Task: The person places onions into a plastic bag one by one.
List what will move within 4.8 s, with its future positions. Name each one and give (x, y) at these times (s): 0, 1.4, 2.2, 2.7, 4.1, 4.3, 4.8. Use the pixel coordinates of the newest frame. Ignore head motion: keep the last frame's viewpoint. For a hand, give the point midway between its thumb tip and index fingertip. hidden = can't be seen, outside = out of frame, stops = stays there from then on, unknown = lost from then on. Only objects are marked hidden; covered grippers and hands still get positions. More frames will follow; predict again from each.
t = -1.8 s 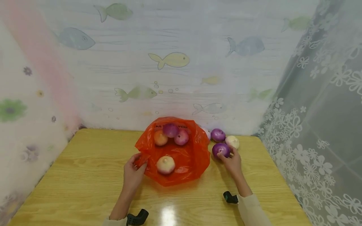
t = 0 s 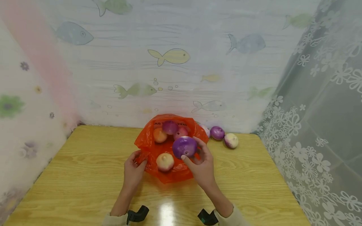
large purple onion: (184, 148) (161, 125) (162, 150) stops
right hand: (186, 146) (159, 124) (162, 125) (170, 124) (233, 145) (233, 147) (236, 141)

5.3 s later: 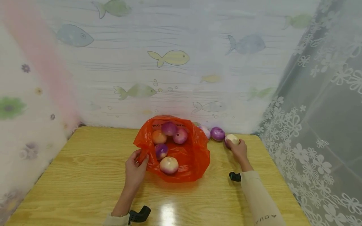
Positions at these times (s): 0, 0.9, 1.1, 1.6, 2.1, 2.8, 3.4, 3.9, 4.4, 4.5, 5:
cream and purple onion: (231, 141) (232, 139) (232, 136) (228, 133) (217, 138) (183, 150) (166, 139) (164, 134) (162, 131) stops
right hand: (232, 140) (232, 138) (232, 134) (228, 132) (216, 138) (182, 149) (165, 137) (162, 132) (161, 129) stops

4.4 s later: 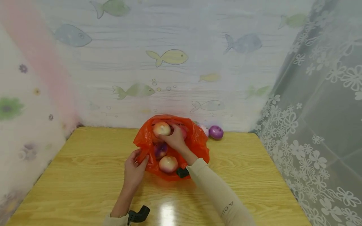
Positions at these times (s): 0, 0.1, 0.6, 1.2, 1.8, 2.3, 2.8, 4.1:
cream and purple onion: (162, 130) (162, 130) (162, 129) (157, 139) stops
right hand: (160, 128) (161, 128) (161, 127) (162, 126) (184, 124) (219, 130) (221, 137) (216, 132)

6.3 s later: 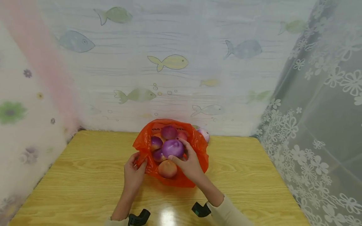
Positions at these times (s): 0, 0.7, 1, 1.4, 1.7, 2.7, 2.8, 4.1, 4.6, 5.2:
glossy violet onion: (173, 149) (170, 134) (172, 135) (175, 137) (176, 138) (183, 162) stops
right hand: (172, 146) (167, 135) (168, 135) (171, 136) (172, 138) (186, 127) (191, 126) (207, 137) (203, 136) (207, 136)

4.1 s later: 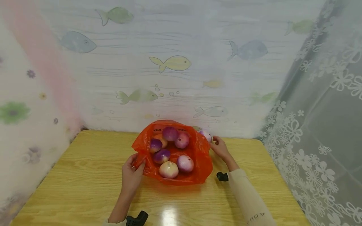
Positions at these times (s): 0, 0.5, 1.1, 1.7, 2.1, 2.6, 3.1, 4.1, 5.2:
pale lilac onion: (206, 136) (205, 136) (209, 137) (214, 135) (215, 134) (210, 132) (182, 148) (170, 134) (176, 143)
right hand: (209, 139) (206, 138) (209, 137) (213, 136) (215, 135) (210, 133) (182, 148) (169, 132) (176, 139)

